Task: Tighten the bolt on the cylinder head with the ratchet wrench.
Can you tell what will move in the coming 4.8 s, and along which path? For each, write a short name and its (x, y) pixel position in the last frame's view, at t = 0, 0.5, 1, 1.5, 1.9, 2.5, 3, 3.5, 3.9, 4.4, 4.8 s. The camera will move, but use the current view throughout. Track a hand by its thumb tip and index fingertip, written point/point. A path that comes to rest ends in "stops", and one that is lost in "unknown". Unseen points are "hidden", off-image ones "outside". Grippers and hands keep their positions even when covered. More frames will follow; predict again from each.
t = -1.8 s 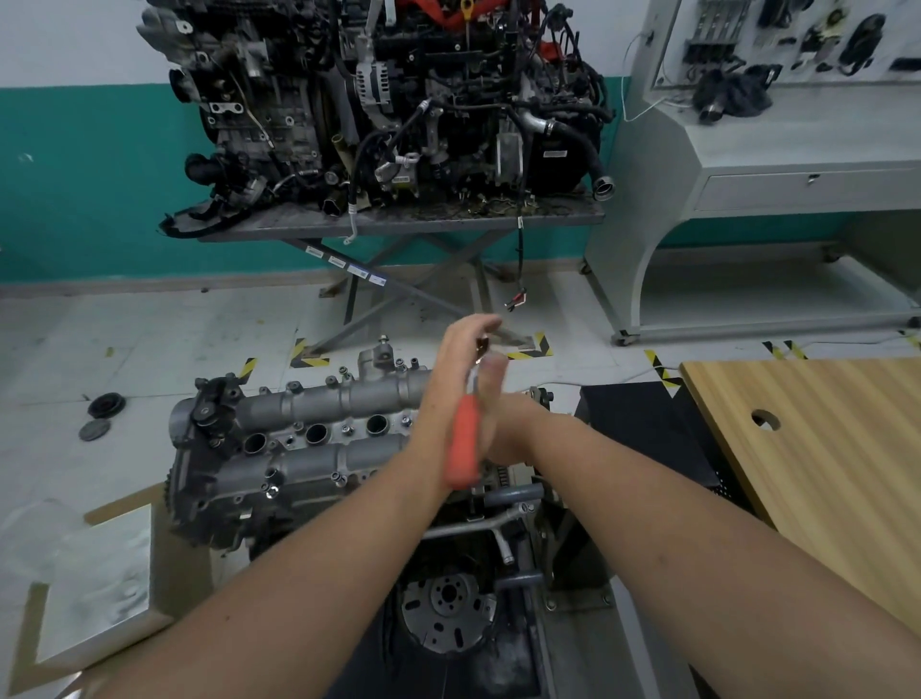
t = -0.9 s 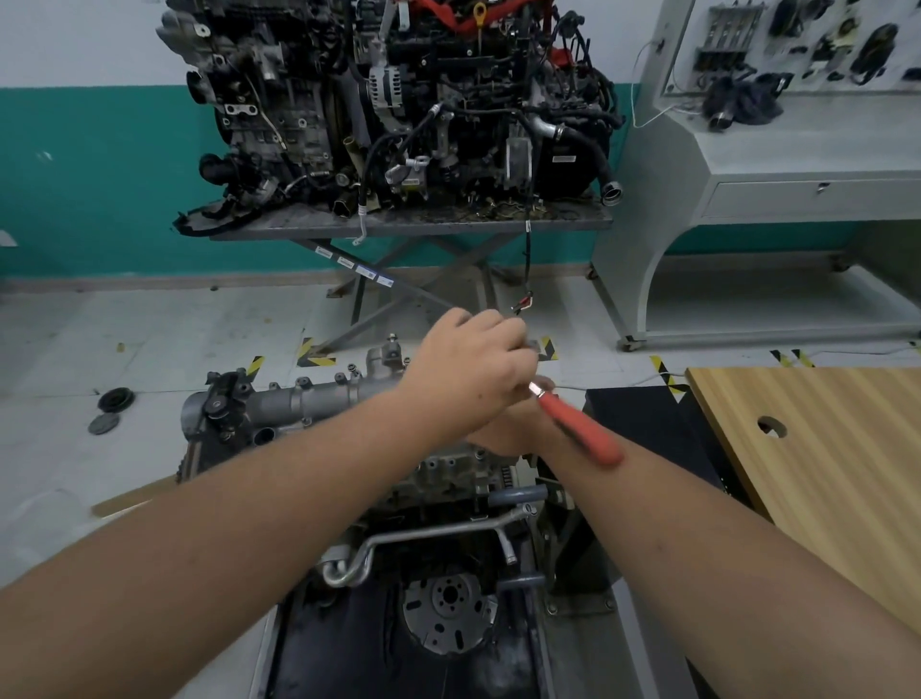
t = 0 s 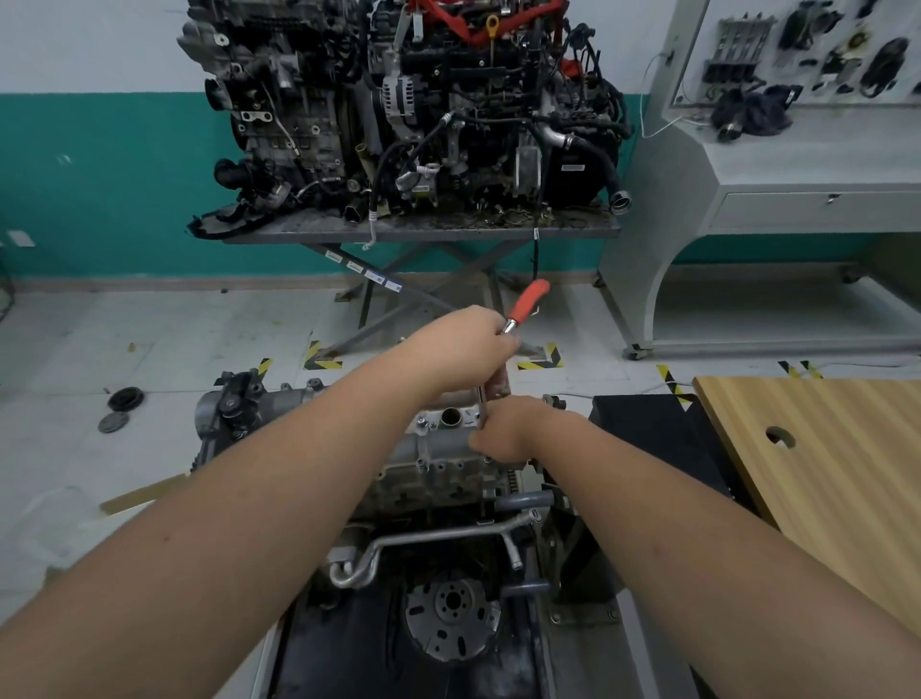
red-handled ratchet wrench with extension: (509, 326) (489, 409) (480, 326) (528, 418) (452, 330) (540, 344) (447, 396) (506, 329) (551, 354) (505, 329) (512, 330)
left hand: (514, 335)/(506, 357) (502, 332)/(522, 335) (501, 346)/(507, 370) (553, 384)/(505, 383) (468, 318)/(499, 345) (526, 345)/(500, 355) (483, 327)/(530, 340) (515, 345)/(518, 361) (548, 356)/(515, 356) (506, 323)/(519, 349) (520, 340)/(512, 357)
right hand: (475, 435)/(488, 439) (491, 439)/(486, 417) (474, 435)/(494, 443) (485, 425)/(477, 418) (482, 434)/(498, 447) (482, 433)/(492, 442) (485, 440)/(491, 449) (466, 437)/(490, 429) (474, 430)/(490, 440) (477, 433)/(488, 438) (477, 434)/(497, 441)

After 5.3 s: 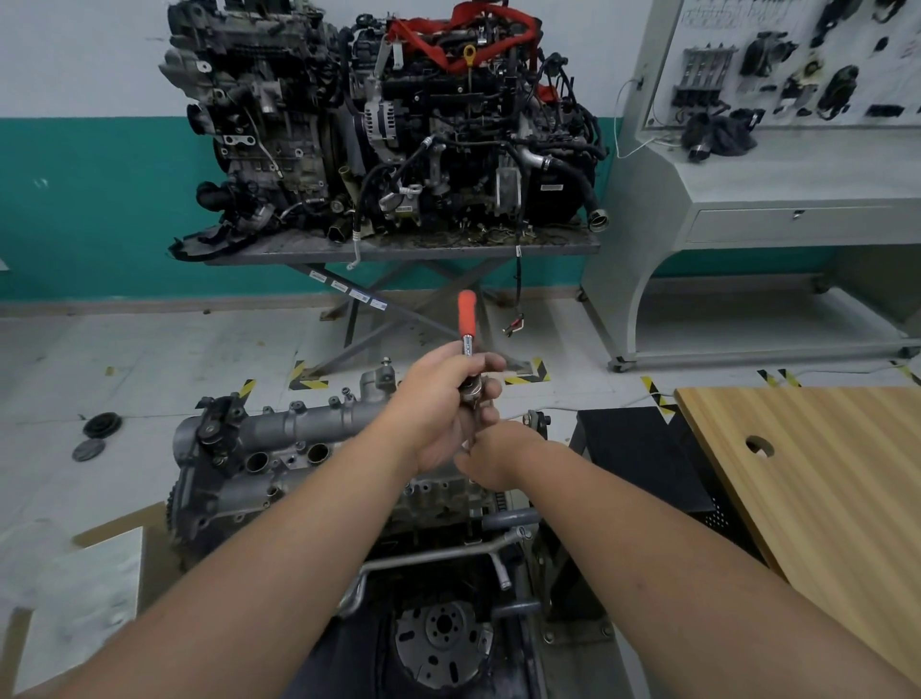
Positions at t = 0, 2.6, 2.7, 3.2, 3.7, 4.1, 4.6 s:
red-handled ratchet wrench with extension: (468, 347) (477, 429) (440, 417) (448, 344) (516, 357) (546, 402) (470, 424)
left hand: (480, 363)/(497, 360) (497, 359)/(512, 351) (456, 351)/(491, 347) (479, 352)/(485, 359) (506, 375)/(505, 389) (550, 398)/(514, 395) (502, 374)/(518, 368)
right hand: (461, 450)/(476, 465) (474, 443)/(470, 437) (479, 455)/(474, 453) (460, 453)/(476, 452) (462, 452)/(480, 457) (462, 437)/(465, 425) (478, 459)/(467, 447)

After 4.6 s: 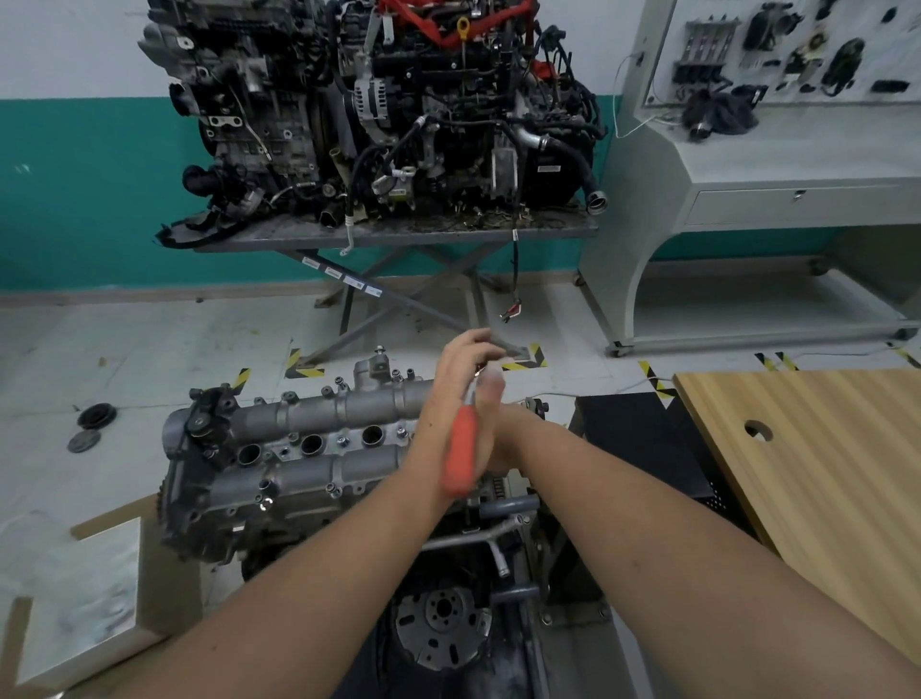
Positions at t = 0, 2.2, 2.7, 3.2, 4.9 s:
red-handled ratchet wrench with extension: (466, 414) (471, 333) (523, 421) (420, 340) (458, 336)
left hand: (499, 363)/(515, 357) (487, 355)/(492, 369) (537, 393)/(493, 392) (450, 326)/(470, 350) (477, 329)/(491, 356)

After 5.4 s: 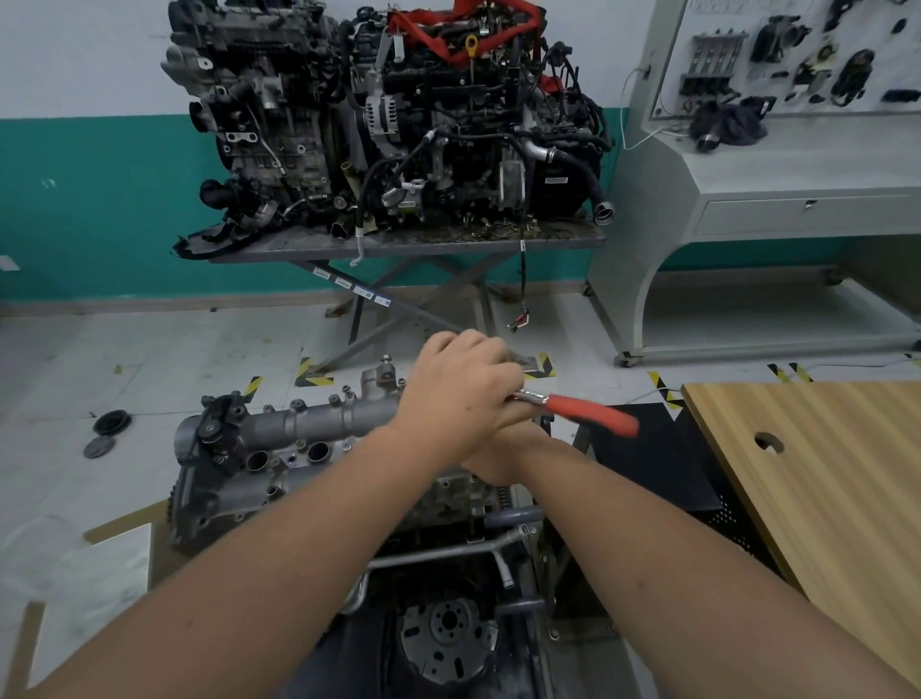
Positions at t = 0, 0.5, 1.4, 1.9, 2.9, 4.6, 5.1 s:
red-handled ratchet wrench with extension: (548, 402) (409, 365) (535, 413) (431, 351) (445, 418) (432, 353) (531, 365)
left hand: (542, 399)/(500, 398) (441, 338)/(482, 352) (534, 398)/(489, 399) (458, 341)/(469, 355) (464, 344)/(500, 347) (462, 343)/(474, 361) (512, 366)/(490, 371)

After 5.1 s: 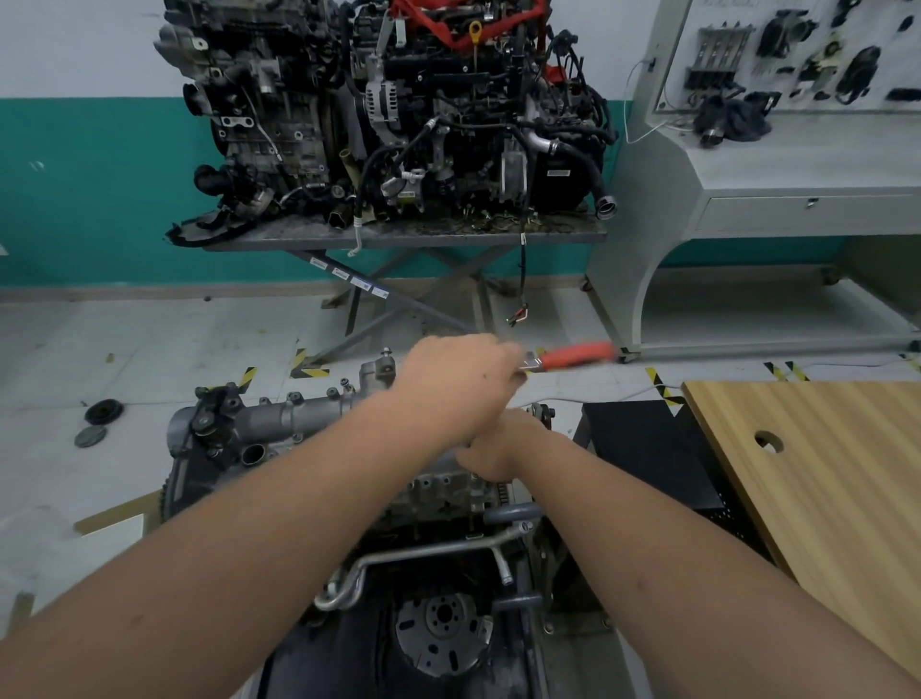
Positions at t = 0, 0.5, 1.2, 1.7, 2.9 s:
red-handled ratchet wrench with extension: (537, 360) (418, 351) (524, 347) (406, 380) (446, 426)
left hand: (519, 361)/(496, 366) (444, 334)/(476, 348) (509, 356)/(488, 373) (447, 341)/(501, 361) (473, 350)/(497, 346)
right hand: (464, 442)/(471, 438) (468, 450)/(472, 441) (464, 446)/(477, 450) stops

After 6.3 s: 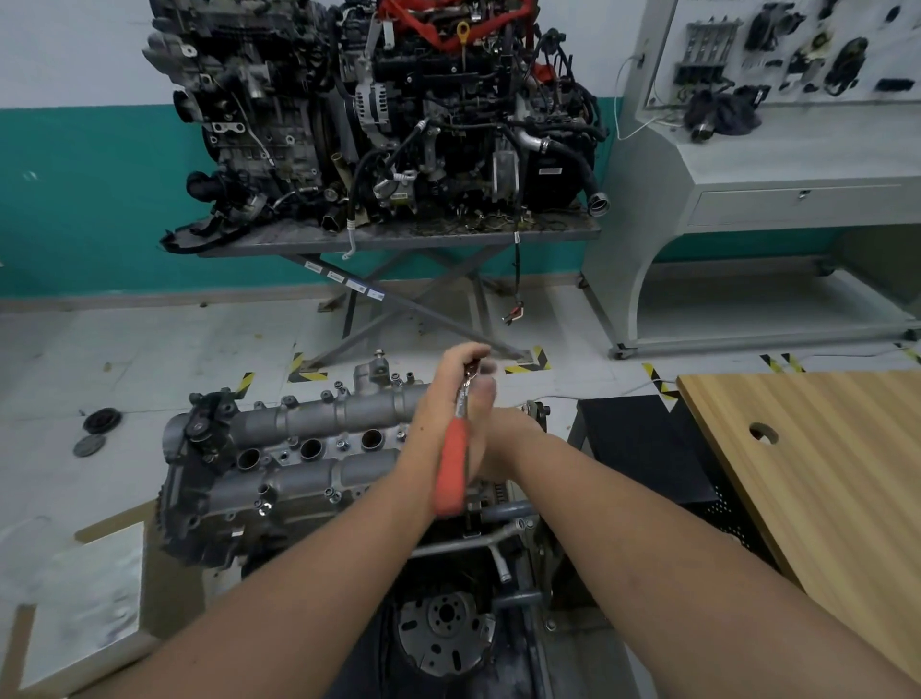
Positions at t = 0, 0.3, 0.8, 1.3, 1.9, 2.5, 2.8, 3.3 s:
red-handled ratchet wrench with extension: (459, 424) (425, 342) (522, 347) (459, 417) (453, 333) (445, 420) (411, 355) (481, 334)
left hand: (490, 361)/(500, 344) (448, 330)/(476, 350) (517, 350)/(499, 375) (471, 338)/(495, 333) (477, 336)/(490, 355) (484, 350)/(497, 358) (448, 329)/(490, 358) (481, 328)/(487, 358)
right hand: (465, 445)/(472, 433) (457, 443)/(472, 457) (459, 445)/(477, 447) (467, 432)/(463, 436) (458, 445)/(470, 444) (464, 438)/(465, 444) (459, 442)/(475, 455) (458, 448)/(475, 447)

